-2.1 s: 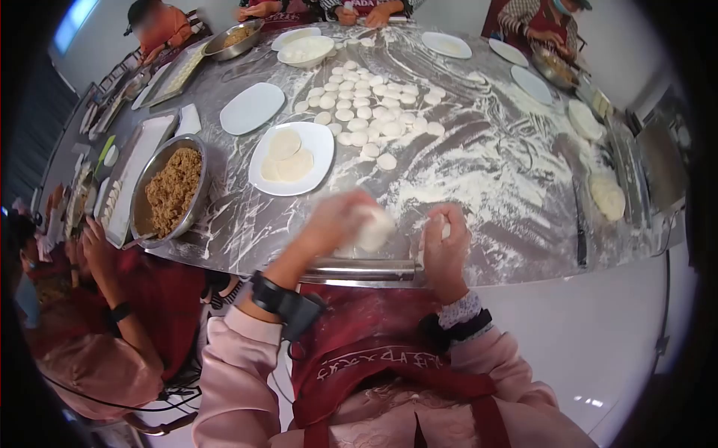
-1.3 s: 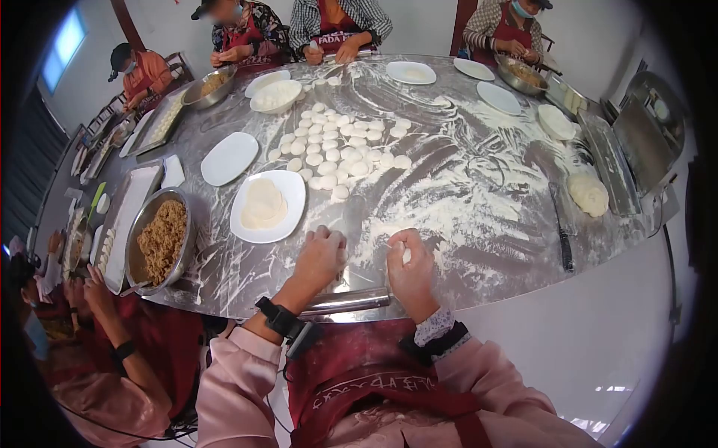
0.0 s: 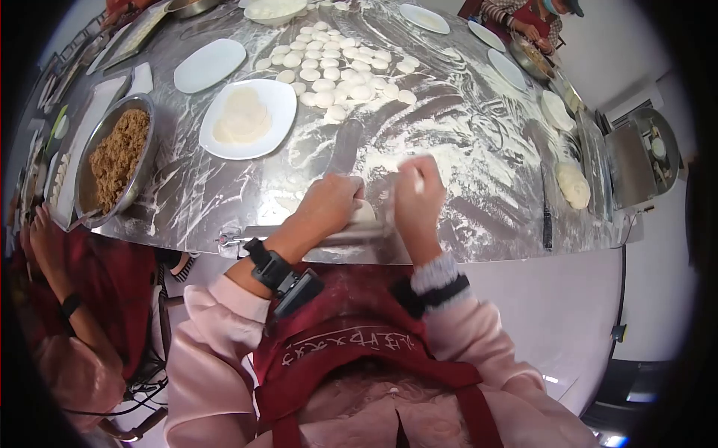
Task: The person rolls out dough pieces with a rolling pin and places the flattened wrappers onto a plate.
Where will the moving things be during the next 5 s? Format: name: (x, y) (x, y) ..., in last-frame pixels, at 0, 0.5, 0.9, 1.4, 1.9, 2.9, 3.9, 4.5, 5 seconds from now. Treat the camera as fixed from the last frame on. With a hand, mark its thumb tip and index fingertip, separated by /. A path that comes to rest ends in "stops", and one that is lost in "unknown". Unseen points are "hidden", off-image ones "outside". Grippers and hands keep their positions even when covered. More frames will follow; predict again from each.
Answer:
steel rolling pin with handle: (316, 235) (320, 248) (315, 239) (315, 237) (318, 247) (314, 240) (312, 232) (324, 237) (332, 237)
round white dough piece: (359, 214) (354, 222) (354, 220) (359, 219) (354, 220) (359, 220) (352, 227) (237, 112) (241, 114)
left hand: (358, 201)/(354, 196) (348, 205)/(346, 202) (351, 199)/(347, 197) (347, 203)/(348, 199) (351, 202)/(351, 197) (353, 203)/(355, 199) (363, 203)/(364, 197) (289, 112)/(289, 89) (330, 178)/(329, 171)
right hand: (406, 169)/(403, 168) (412, 197)/(408, 197) (408, 181)/(405, 182) (405, 171)/(401, 170) (412, 199)/(409, 201) (410, 178)/(406, 178) (405, 163)/(402, 160) (406, 181)/(403, 178) (408, 181)/(404, 177)

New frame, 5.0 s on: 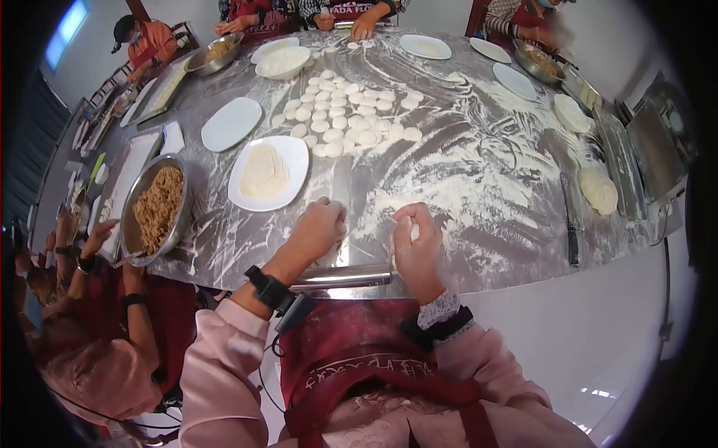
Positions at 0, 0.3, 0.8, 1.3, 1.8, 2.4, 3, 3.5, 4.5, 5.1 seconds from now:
steel rolling pin with handle: (337, 277) (330, 284) (323, 267) (325, 268) (328, 278) (326, 275) (321, 266) (323, 273) (327, 288) (324, 273)
left hand: (340, 223)/(339, 217) (340, 251)/(333, 244) (365, 235)/(363, 233) (370, 242)/(366, 237) (363, 245)/(362, 241) (359, 249)/(358, 251) (369, 234)/(369, 230) (368, 240)/(368, 237) (355, 241)/(357, 238) (360, 244)/(361, 241)
right hand: (403, 222)/(398, 219) (404, 227)/(399, 227) (392, 192)/(389, 193) (394, 195)/(392, 195) (403, 218)/(400, 215) (402, 213)/(400, 212) (388, 186)/(386, 185) (397, 201)/(396, 202) (406, 231)/(406, 230) (398, 208)/(396, 208)

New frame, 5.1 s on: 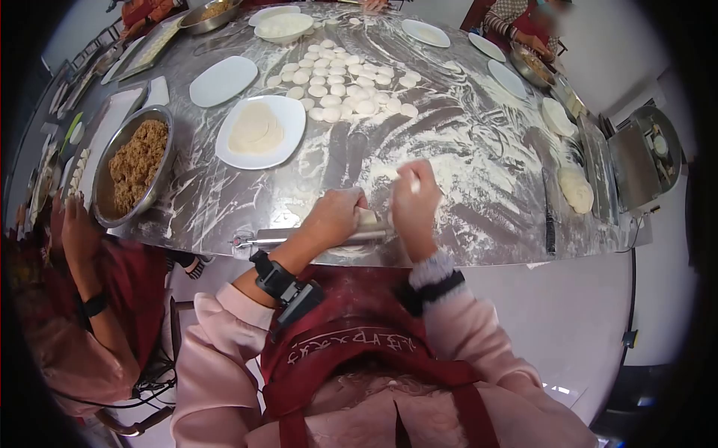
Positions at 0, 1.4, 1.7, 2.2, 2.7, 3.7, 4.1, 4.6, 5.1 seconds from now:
steel rolling pin with handle: (321, 235) (336, 239) (330, 243) (324, 250) (322, 249) (322, 229) (322, 236) (322, 229) (319, 226)
round white dough piece: (331, 114) hidden (347, 209) (351, 230) (358, 230) (365, 221) (363, 224) (362, 225) (357, 229)
left hand: (358, 208)/(359, 205) (341, 134)/(344, 122) (342, 214)/(345, 203) (353, 220)/(346, 218) (354, 215)/(347, 210) (360, 207)/(358, 204) (358, 213)/(360, 210) (360, 205)/(360, 204) (361, 200)/(361, 198)
right hand: (403, 174)/(400, 173) (407, 185)/(404, 181) (408, 187)/(403, 184) (412, 200)/(407, 199) (408, 187)/(404, 187) (401, 164)/(398, 163) (406, 175)/(403, 176) (399, 164)/(397, 162) (395, 151)/(395, 150)

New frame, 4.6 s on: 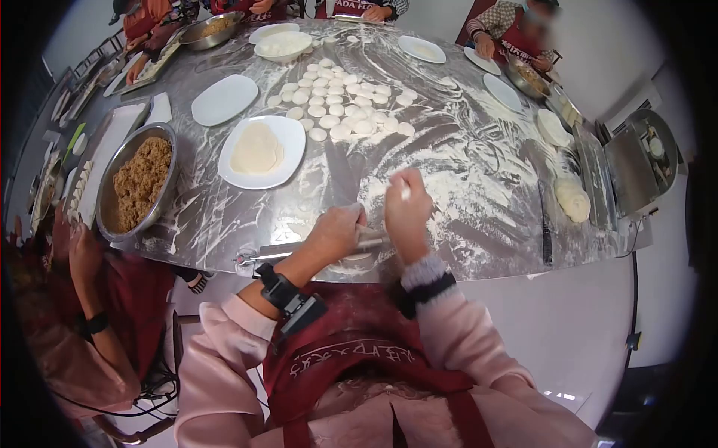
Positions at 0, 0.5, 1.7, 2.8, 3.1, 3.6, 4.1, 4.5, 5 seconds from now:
steel rolling pin with handle: (322, 248) (319, 245) (326, 268) (335, 256) (328, 258) (325, 264) (320, 245) stops
round white dough piece: (361, 243) (356, 247) (350, 238) (255, 148) stops
round white dough piece: (317, 134) (317, 134) (317, 134) (323, 142) (333, 171) (354, 229) (361, 231) stops
left hand: (358, 224)/(358, 223) (360, 220)/(360, 217) (348, 224)/(349, 218) (331, 165)/(331, 150) (304, 192)/(301, 185) (354, 225)/(346, 218) (367, 221)/(361, 218) (358, 215)/(354, 215) (364, 217)/(361, 214)
right hand: (395, 184)/(394, 183) (392, 172)/(392, 171) (405, 216)/(402, 215) (402, 202)/(399, 199) (403, 203)/(399, 202) (406, 211)/(401, 210) (395, 177)/(394, 178) (389, 167)/(389, 164) (392, 171)/(391, 169)

